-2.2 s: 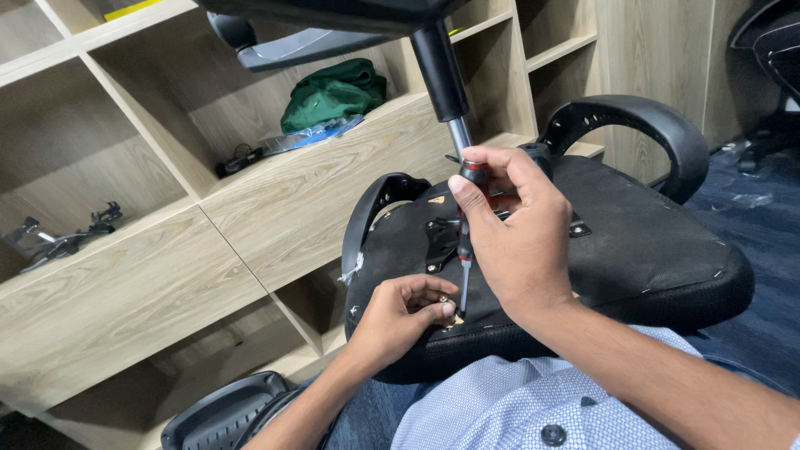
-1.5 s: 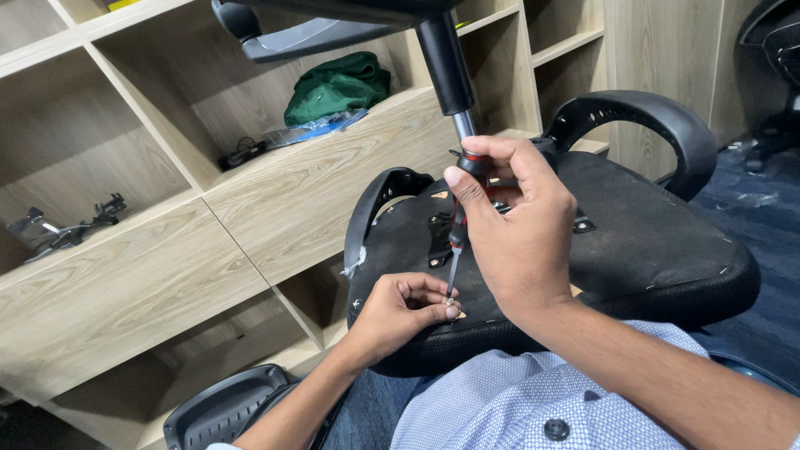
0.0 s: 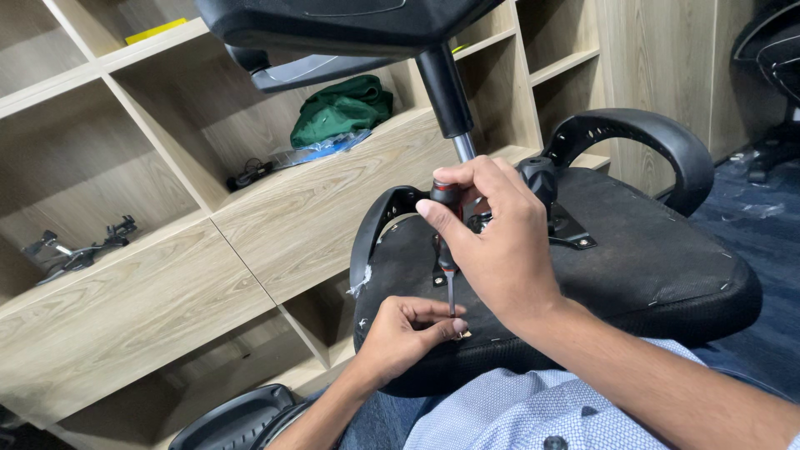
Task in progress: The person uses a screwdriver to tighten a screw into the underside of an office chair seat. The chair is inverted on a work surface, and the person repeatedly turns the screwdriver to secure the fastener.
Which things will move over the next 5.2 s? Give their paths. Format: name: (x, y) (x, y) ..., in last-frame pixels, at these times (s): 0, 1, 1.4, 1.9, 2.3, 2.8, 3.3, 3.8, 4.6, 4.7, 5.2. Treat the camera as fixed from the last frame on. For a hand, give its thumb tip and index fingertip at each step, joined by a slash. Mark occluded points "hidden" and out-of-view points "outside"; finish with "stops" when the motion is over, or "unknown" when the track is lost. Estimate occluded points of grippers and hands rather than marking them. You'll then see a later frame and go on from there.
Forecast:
red and black screwdriver: (446, 250) (442, 245) (442, 246) (439, 247) (436, 246) stops
right hand: (426, 208)/(439, 184) (408, 222)/(415, 174) (415, 218)/(421, 174) (413, 223)/(415, 178) (412, 220)/(411, 173) (405, 228)/(399, 183) (407, 222)/(404, 179) (407, 225)/(403, 183) (411, 216)/(404, 177) (409, 221)/(402, 181) (407, 222)/(403, 179)

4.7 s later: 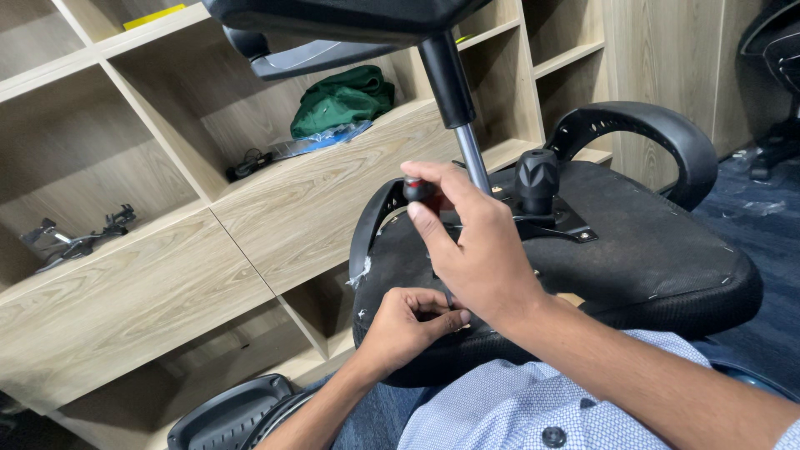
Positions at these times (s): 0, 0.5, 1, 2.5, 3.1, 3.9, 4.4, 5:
right hand: (411, 213)/(405, 172) (409, 213)/(405, 169) (407, 217)/(400, 174) (404, 207)/(396, 175) (411, 211)/(407, 178) (388, 230)/(395, 198) (389, 228)/(400, 196) (400, 215)/(407, 189)

